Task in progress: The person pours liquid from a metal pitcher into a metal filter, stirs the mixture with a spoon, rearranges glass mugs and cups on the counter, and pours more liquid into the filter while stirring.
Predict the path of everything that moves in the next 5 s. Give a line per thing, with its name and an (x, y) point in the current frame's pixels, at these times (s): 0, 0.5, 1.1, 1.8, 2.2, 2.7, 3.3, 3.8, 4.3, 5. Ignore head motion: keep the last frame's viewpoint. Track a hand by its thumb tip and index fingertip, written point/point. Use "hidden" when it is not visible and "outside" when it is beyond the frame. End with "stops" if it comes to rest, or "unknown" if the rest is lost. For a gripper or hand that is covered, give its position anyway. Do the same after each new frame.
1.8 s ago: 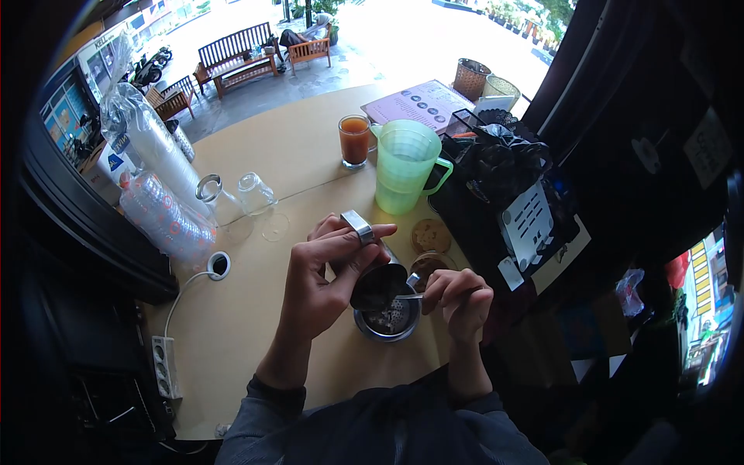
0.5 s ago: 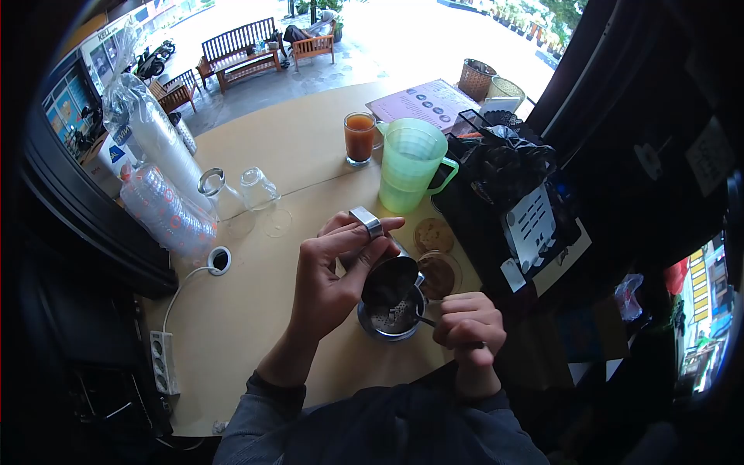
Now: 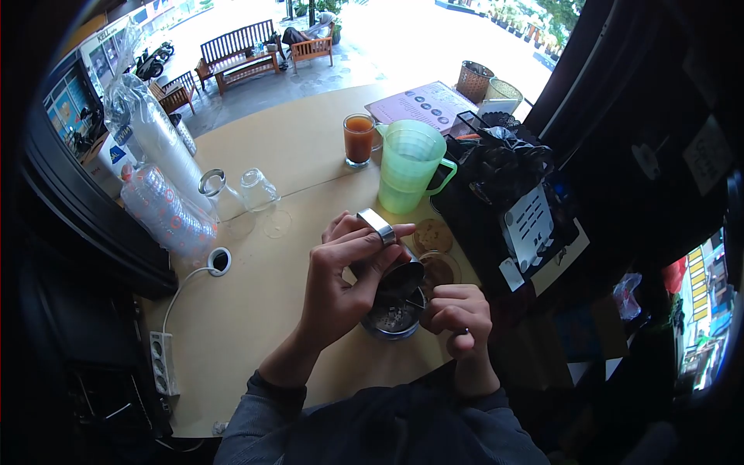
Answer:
small steel pitcher: (393, 272) (388, 273) (385, 274) (387, 277) (389, 281) (388, 266) (365, 248) (356, 247) (360, 250) (360, 263)
metal spoon: (418, 307) (421, 308) (418, 309) (423, 300) (415, 306) (413, 302) (419, 301) (414, 310) (419, 319) (407, 331)
left hand: (395, 250)/(407, 227) (384, 243)/(398, 220) (378, 240)/(394, 219) (385, 247)/(399, 225) (384, 251)/(403, 231) (382, 237)/(393, 218) (345, 209)/(360, 200) (333, 220)/(343, 217) (342, 236)/(350, 237) (375, 323)/(363, 273)
right hand: (468, 352)/(444, 329) (478, 361)/(445, 328) (499, 322)/(444, 318) (500, 333)/(446, 316) (489, 334)/(435, 322) (485, 333)/(432, 321) (477, 338)/(437, 318) (464, 344)/(432, 325) (473, 341)/(439, 327) (467, 353)/(430, 334)

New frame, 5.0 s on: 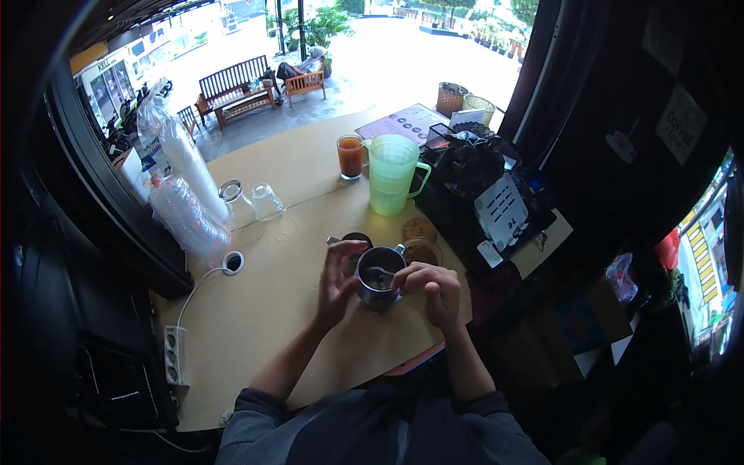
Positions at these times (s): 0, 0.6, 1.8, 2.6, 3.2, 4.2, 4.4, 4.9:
small steel pitcher: (356, 242) (356, 242) (356, 242) (356, 242) (356, 242) (356, 242) (355, 248) (340, 231)
metal spoon: (387, 273) (386, 270) (391, 263) (393, 263) (392, 269) (410, 265) (417, 259) (425, 269)
left hand: (365, 277)/(354, 243) (399, 295)/(381, 248) (401, 295)/(378, 251) (402, 293)/(378, 251) (402, 295)/(379, 252) (327, 241)/(330, 234) (337, 231)/(339, 234) (330, 207)/(320, 221)
right hand: (434, 281)/(409, 282) (413, 299)/(400, 289) (400, 319)/(400, 297) (418, 307)/(406, 291) (450, 279)/(416, 284) (466, 289)/(437, 282) (473, 292)/(444, 281) (486, 300)/(454, 287)

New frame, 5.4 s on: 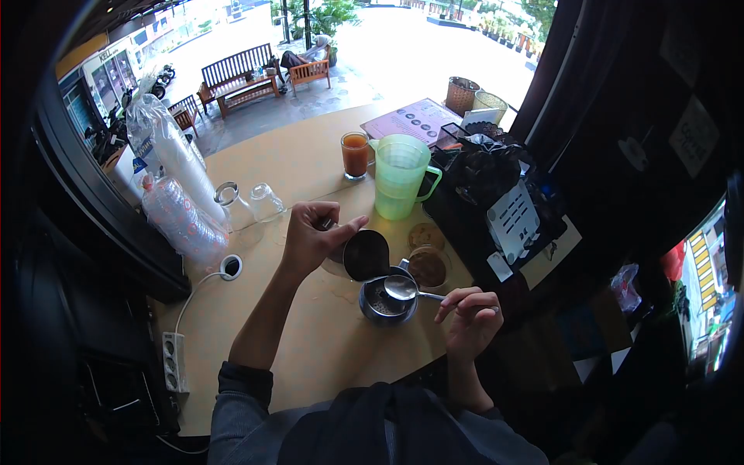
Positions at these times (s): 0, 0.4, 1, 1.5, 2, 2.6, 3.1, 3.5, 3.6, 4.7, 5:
metal spoon: (425, 294) (421, 293) (420, 300) (414, 300) (406, 293) (413, 290) (402, 285) (397, 290) (396, 290) (398, 285) (404, 282)
left hand: (363, 217)/(322, 235) (373, 227)/(330, 239) (374, 218)/(335, 234) (375, 222)/(335, 236) (375, 223)/(335, 235) (381, 230)/(338, 238) (372, 234)/(331, 238) unknown
right hand: (495, 317)/(460, 301) (491, 310)/(455, 298) (454, 336)/(439, 312) (421, 330)/(423, 309) (415, 314)/(420, 300) (431, 310)/(427, 296) (460, 276)/(430, 282) (449, 263)/(419, 277) (462, 255)/(425, 272) (422, 302)/(421, 290) (465, 294)/(433, 291)

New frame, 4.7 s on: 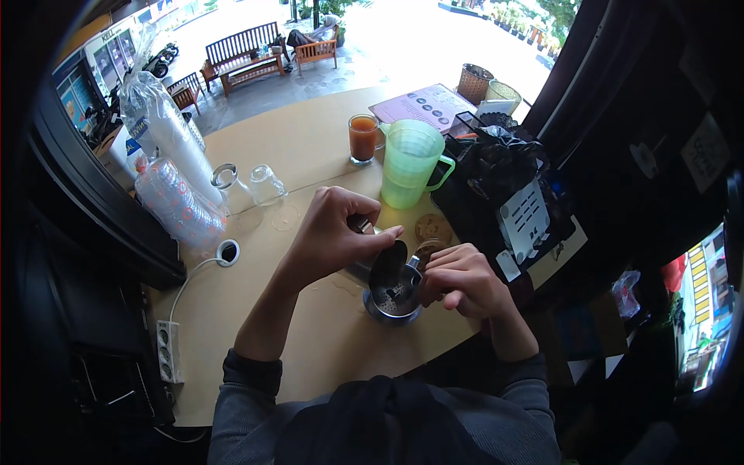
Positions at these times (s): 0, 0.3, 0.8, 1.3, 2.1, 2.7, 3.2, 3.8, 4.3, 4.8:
small steel pitcher: (380, 263) (381, 263) (398, 268) (390, 252) (345, 259) (344, 277) stops
round metal filter: (394, 296) (394, 296) (394, 296) (394, 296) (394, 296) (394, 296) (394, 278) (400, 297) (403, 299) (394, 278)
metal spoon: (412, 291) (419, 290) (423, 301) (426, 303) (394, 299) (416, 287) (417, 284) (426, 293) (432, 299) (435, 282)
left hand: (395, 231)/(349, 235) (396, 233)/(349, 231) (418, 236)/(381, 235) (398, 220)/(358, 233) (342, 231)/(334, 239) (393, 304)/(396, 240) (397, 309)/(409, 231) (397, 325)/(422, 250) (400, 327)/(426, 256) (390, 312)/(404, 237)
right hand: (438, 313)/(434, 295) (488, 310)/(448, 299) (462, 342)/(451, 318) (457, 356)/(444, 322) (403, 356)/(404, 323) (474, 321)/(440, 301) (463, 325)/(437, 300) (479, 331)/(444, 312) (492, 335)/(453, 314) (514, 333)/(479, 306)

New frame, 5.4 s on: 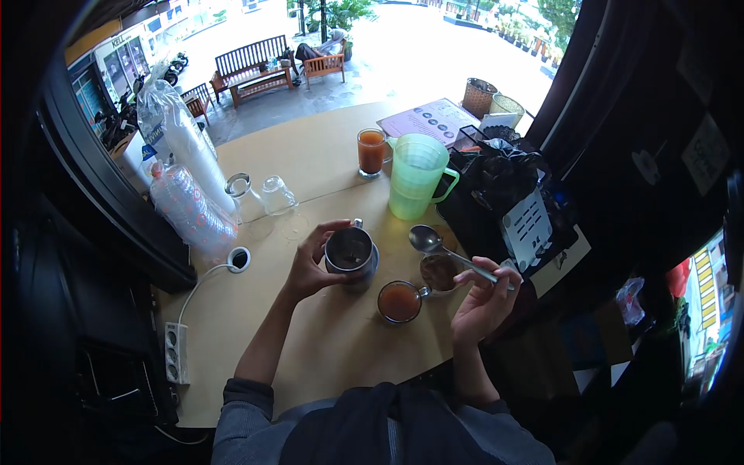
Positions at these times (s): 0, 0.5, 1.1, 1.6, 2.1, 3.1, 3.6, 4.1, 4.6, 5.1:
metal spoon: (455, 256) (378, 246) (379, 247) (380, 248) (379, 247) (373, 250) (379, 253) stops
glass mug of brown drink: (399, 302) (399, 302) (399, 302) (398, 303) (397, 304) (423, 226) (383, 163) (364, 181) (358, 193) (355, 200)
left hand: (359, 276)/(346, 222) (363, 281)/(352, 229) (366, 278)/(348, 237) stops
right hand: (513, 279)/(498, 269) (415, 239)/(405, 240) (421, 265)/(413, 261) (429, 299)/(427, 300) (424, 304)/(426, 321) (487, 212)/(466, 230) (429, 156)/(424, 169) (395, 174)/(395, 184) (384, 185)/(387, 193) (378, 191)/(379, 196)

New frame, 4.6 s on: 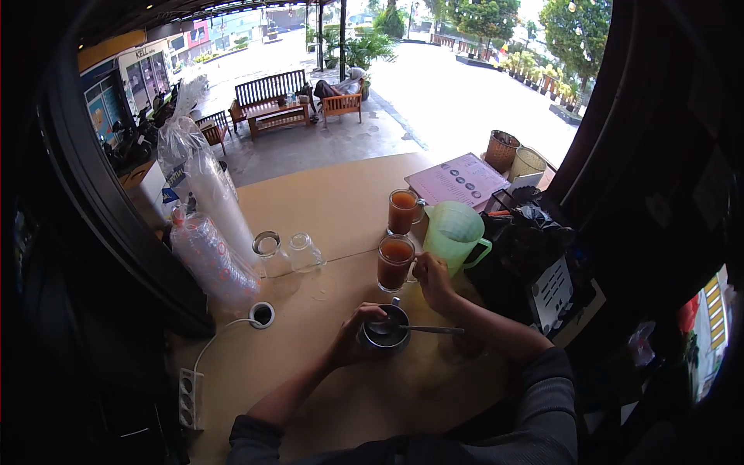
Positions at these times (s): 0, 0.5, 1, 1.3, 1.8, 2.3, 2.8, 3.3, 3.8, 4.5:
glass mug of brown drink: (395, 264) (389, 267) (386, 270) (387, 270) (383, 265) (379, 244) (370, 228) (369, 222) (369, 231) (369, 231)
right hand: (418, 253)/(421, 262) (411, 258)/(413, 263) (408, 257)/(404, 262) (390, 265)/(403, 236) (381, 277)/(391, 240) (373, 253)/(387, 223) (365, 233)/(379, 206) (363, 228)/(379, 199) (404, 302)/(412, 282) (438, 362)/(443, 357)

